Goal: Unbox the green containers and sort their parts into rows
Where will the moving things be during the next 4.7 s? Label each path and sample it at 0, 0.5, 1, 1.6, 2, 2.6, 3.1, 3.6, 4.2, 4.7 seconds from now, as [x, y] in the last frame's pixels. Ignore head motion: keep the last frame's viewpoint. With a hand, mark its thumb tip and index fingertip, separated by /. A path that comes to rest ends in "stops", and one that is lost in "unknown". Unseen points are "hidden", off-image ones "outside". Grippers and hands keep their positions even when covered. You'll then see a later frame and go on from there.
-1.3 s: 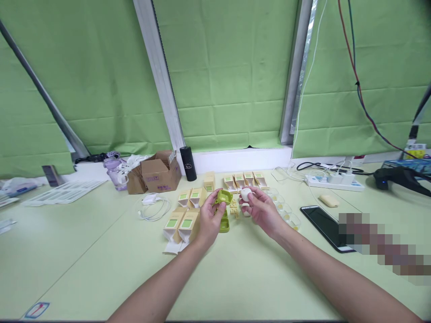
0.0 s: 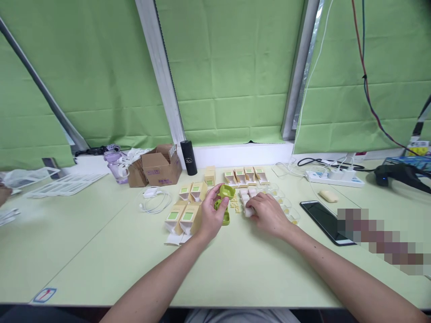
green square lid: [227, 191] [228, 192] [229, 192] [238, 200] [241, 201] [243, 202] [243, 202] [242, 205] [241, 205] [243, 200]
left hand: [229, 196]/[223, 185] [229, 197]/[223, 186] [232, 201]/[224, 188] [244, 207]/[234, 201] [241, 205]/[236, 200] [235, 203]/[234, 196] [236, 205]/[237, 201] [234, 204]/[237, 204] [234, 205]/[237, 207] [235, 206]/[236, 196]
right hand: [257, 215]/[248, 211] [257, 216]/[248, 214] [252, 208]/[245, 200] [240, 209]/[241, 194] [242, 209]/[242, 195] [240, 210]/[241, 196] [241, 212]/[239, 195] [241, 213]/[238, 197] [240, 213]/[237, 198] [243, 205]/[239, 189]

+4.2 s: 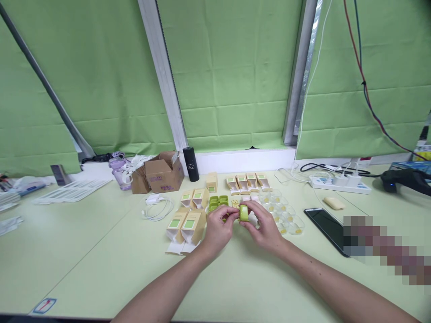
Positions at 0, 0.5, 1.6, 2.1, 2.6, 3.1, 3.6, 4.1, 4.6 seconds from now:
green square lid: [244, 213] [246, 208] [242, 214] [243, 216] [244, 217] [243, 215] [242, 213] [240, 212] [224, 196]
left hand: [237, 212]/[240, 214] [238, 213]/[238, 203] [242, 218]/[244, 206] [242, 219]/[246, 210] [242, 219]/[246, 209] [241, 218]/[245, 208] [240, 216]/[244, 207] [236, 214]/[241, 203] [225, 201]/[221, 190]
right hand: [242, 221]/[240, 205] [245, 212]/[241, 196] [251, 213]/[242, 209] [250, 213]/[244, 216] [251, 213]/[245, 218] [250, 214]/[245, 218] [249, 214]/[245, 218] [249, 215]/[244, 219] [246, 216]/[242, 221]

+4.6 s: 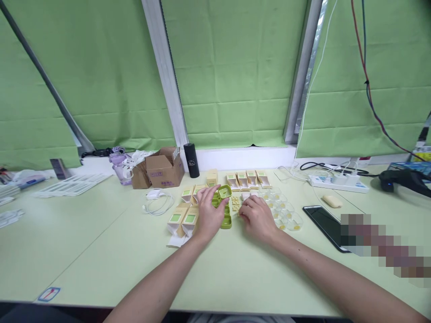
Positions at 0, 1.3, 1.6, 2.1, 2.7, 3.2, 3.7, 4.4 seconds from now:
green square lid: [224, 192] [223, 190] [221, 188] [222, 190] [212, 213] [212, 221] stops
left hand: [225, 197]/[221, 186] [224, 194]/[219, 186] [219, 187]/[219, 192] [218, 187]/[219, 194] [208, 209]/[213, 211] [204, 222]/[206, 233] [207, 227]/[207, 238] [206, 225]/[208, 228]
right hand: [245, 213]/[241, 217] [240, 226]/[241, 229] [238, 237]/[240, 241] [238, 238]/[239, 242] [238, 237]/[237, 240] [239, 237]/[237, 240] [239, 238]/[237, 240] [238, 239]/[234, 235]

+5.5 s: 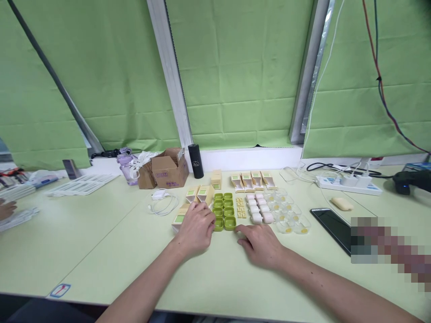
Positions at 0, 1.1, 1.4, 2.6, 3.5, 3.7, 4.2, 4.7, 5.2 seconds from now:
small tan carton with green label: [216, 180] [217, 181] [217, 179] [250, 228] [253, 228] [251, 228] [251, 228] [253, 227] [249, 219]
left hand: [212, 223]/[213, 228] [221, 179]/[212, 172] [220, 176]/[212, 171] [237, 222]/[243, 213] [234, 227]/[245, 212] [231, 225]/[243, 214] [237, 227]/[243, 213] [250, 240]/[247, 219] [243, 228]/[244, 213]
right hand: [243, 241]/[237, 234] [255, 217]/[249, 215] [257, 214]/[250, 213] [265, 230]/[250, 208] [269, 234]/[251, 210] [267, 227]/[253, 209] [265, 218]/[256, 206] [266, 215]/[258, 203] [262, 223]/[260, 205]

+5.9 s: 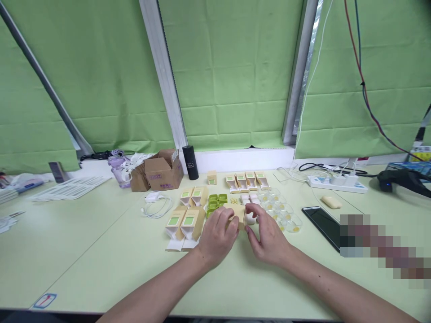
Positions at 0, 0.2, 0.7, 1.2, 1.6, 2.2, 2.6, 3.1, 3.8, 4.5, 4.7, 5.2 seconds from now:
small tan carton with green label: [237, 217] [237, 218] [237, 218] [238, 218] [238, 217] [236, 206] [233, 207] [234, 208] [232, 207] [230, 207] [230, 209] [233, 211]
left hand: [232, 224]/[240, 220] [232, 223]/[241, 222] [234, 223]/[240, 225] [234, 223]/[240, 223] [233, 221]/[240, 218] [228, 213]/[235, 202] [228, 214]/[227, 200] [230, 215]/[233, 201] [230, 216]/[231, 196] [225, 217]/[228, 196] [226, 218]/[230, 198] [229, 219]/[236, 201]
right hand: [249, 227]/[246, 206] [248, 228]/[245, 207] [249, 228]/[243, 207] [249, 229]/[245, 209] [248, 227]/[245, 205] [249, 204]/[249, 190] [253, 199]/[256, 187] [259, 206]/[247, 202] [252, 211]/[237, 202] [245, 217]/[238, 212] [245, 219]/[236, 210] [242, 210]/[240, 213]

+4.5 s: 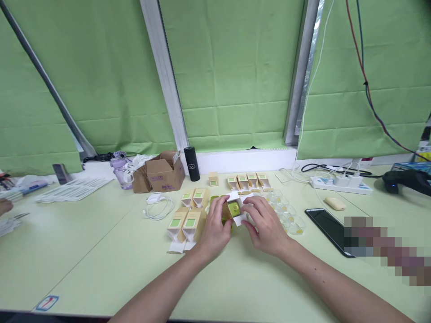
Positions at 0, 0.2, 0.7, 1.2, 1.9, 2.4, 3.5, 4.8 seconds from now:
small tan carton with green label: [232, 209] [232, 211] [235, 213] [233, 211] [224, 195] [222, 199] [235, 204] [236, 202]
clear container with green lid and yellow loop: [234, 208] [235, 210] [239, 213] [242, 210] [248, 226] [248, 238] stops
left hand: [227, 219]/[230, 198] [227, 220]/[232, 200] [231, 221]/[238, 203] [229, 219]/[235, 200] [224, 205]/[215, 187] [220, 197]/[214, 189] [225, 201]/[228, 198] [235, 214]/[231, 199]
right hand: [248, 219]/[240, 214] [247, 221]/[238, 212] [244, 212]/[242, 215] [248, 206]/[249, 212] [247, 216]/[251, 220] [249, 231]/[248, 235] [241, 209]/[239, 204] [240, 209]/[242, 199]

